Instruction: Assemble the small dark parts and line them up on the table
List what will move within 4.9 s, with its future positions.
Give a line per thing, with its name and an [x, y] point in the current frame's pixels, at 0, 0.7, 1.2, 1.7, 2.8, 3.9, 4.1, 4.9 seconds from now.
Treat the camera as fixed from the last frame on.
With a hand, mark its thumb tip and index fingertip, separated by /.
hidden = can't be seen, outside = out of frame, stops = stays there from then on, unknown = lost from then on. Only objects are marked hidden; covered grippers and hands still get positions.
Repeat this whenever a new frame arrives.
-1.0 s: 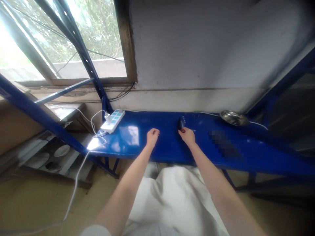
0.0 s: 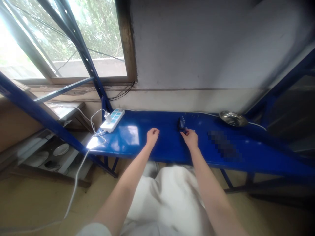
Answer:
small dark cylindrical part: hidden hidden [177, 128] [174, 128] [177, 131] [140, 124] stops
left hand: [158, 131]/[159, 132] [177, 132]/[181, 126] [176, 128]/[178, 127] [176, 128]/[177, 126] [178, 133]/[177, 134] [141, 126]/[140, 127] [142, 126]/[140, 127] [154, 131]/[153, 130]
right hand: [182, 132]/[185, 131] [183, 132]/[185, 132] [184, 132]/[184, 133] [181, 133]/[181, 133] [179, 133]/[178, 133] [179, 133]/[177, 132] [179, 133]/[177, 132] [187, 132]/[188, 126]

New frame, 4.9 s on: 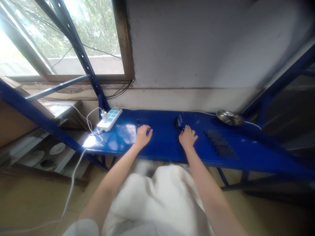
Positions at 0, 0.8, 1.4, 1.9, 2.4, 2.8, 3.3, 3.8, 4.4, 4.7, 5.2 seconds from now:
small dark cylindrical part: hidden hidden hidden [154, 126] [147, 126] [148, 126] [150, 126] [150, 128] [151, 128] [151, 127] [155, 128]
thin pale blue insert: hidden hidden hidden hidden hidden [185, 131] [156, 123] [156, 123] [156, 126] stops
left hand: [151, 130]/[150, 129] [179, 132]/[179, 127] [179, 130]/[178, 129] [155, 127]/[157, 123] [147, 128]/[148, 122] [147, 127]/[148, 122] [149, 127]/[151, 122] [150, 128]/[149, 125] [149, 127]/[148, 126] [149, 126]/[149, 124] [154, 128]/[154, 127]
right hand: [184, 131]/[185, 125] [185, 133]/[184, 131] [185, 134]/[184, 133] [184, 134]/[181, 133] [184, 133]/[186, 132] [185, 133]/[187, 131] [158, 126]/[157, 126] [159, 126]/[157, 126] [160, 128]/[158, 128] [160, 129]/[156, 128] [161, 129]/[158, 126]

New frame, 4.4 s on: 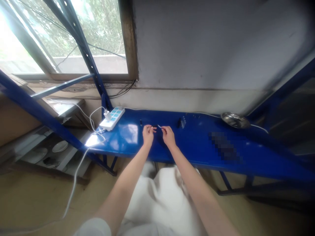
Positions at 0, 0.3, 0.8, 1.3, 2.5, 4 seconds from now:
small dark cylindrical part: [154, 128] [154, 128] [158, 129] [160, 130] [144, 122] [145, 122]
left hand: [152, 128]/[151, 127] [152, 127]/[152, 124] [157, 129]/[157, 128] [158, 129]/[158, 127] [144, 128]/[147, 130] [150, 129]/[152, 132]
right hand: [164, 129]/[161, 128] [163, 130]/[159, 129] [164, 130]/[160, 126] [162, 131]/[160, 130] [145, 125]/[145, 125] [183, 128]/[185, 129]

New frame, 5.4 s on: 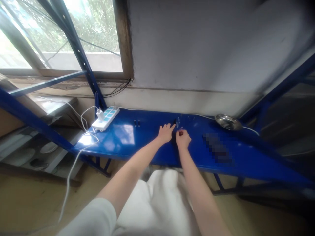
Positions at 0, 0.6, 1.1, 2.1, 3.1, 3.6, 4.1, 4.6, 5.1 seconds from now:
small dark cylindrical part: hidden [172, 127] [171, 126] [168, 131] [143, 124] stops
left hand: [170, 131]/[174, 125] [170, 127]/[171, 127] [171, 126]/[172, 126] [145, 126]/[147, 130] [137, 128]/[141, 132] [137, 128]/[141, 133] [138, 128]/[142, 133] [142, 130]/[145, 135] [173, 129]/[176, 121]
right hand: [179, 132]/[179, 132] [176, 133]/[177, 134] [175, 133]/[175, 134] [167, 130]/[167, 131] [143, 127]/[143, 127] [156, 130]/[156, 129] [176, 129]/[178, 129] [179, 128]/[179, 129] [180, 130]/[180, 131]

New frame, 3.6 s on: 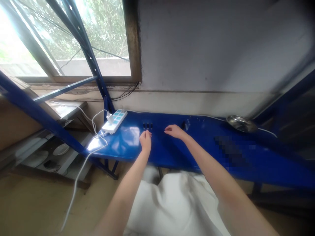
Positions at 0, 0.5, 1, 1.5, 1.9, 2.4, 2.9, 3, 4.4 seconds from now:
small dark cylindrical part: hidden hidden hidden hidden hidden [187, 126] [187, 128] [187, 128] [188, 133]
left hand: [147, 131]/[151, 135] [148, 131]/[151, 135] [152, 132]/[155, 137] [184, 132]/[187, 123] [182, 129]/[183, 128] [183, 126]/[184, 128] [184, 128]/[184, 130] [184, 128]/[184, 130] [179, 135]/[187, 130]
right hand: [165, 132]/[165, 131] [186, 131]/[188, 131] [189, 130]/[189, 132] [191, 133]/[191, 133] [190, 133]/[190, 133] [189, 133]/[189, 134] [187, 133]/[187, 134] [187, 133]/[187, 135] [184, 134]/[185, 136]

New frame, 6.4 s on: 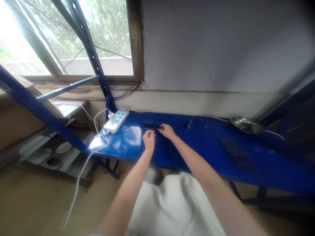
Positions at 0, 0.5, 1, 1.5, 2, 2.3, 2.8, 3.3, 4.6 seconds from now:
small dark cylindrical part: hidden hidden hidden hidden [186, 125] [185, 126] [166, 133] [163, 135] [159, 135]
left hand: [152, 133]/[155, 133] [154, 134]/[156, 133] [154, 134]/[156, 133] [154, 134]/[156, 134] [153, 134]/[156, 133] [154, 134]/[157, 134] [164, 136]/[168, 131] [161, 137]/[164, 135] [162, 134]/[163, 132]
right hand: [159, 130]/[159, 128] [190, 130]/[191, 130] [188, 129]/[189, 128] [186, 127]/[186, 126] [184, 126]/[184, 127] [183, 126]/[183, 127] [168, 133]/[169, 134] [164, 136]/[165, 137] [169, 135]/[170, 138]

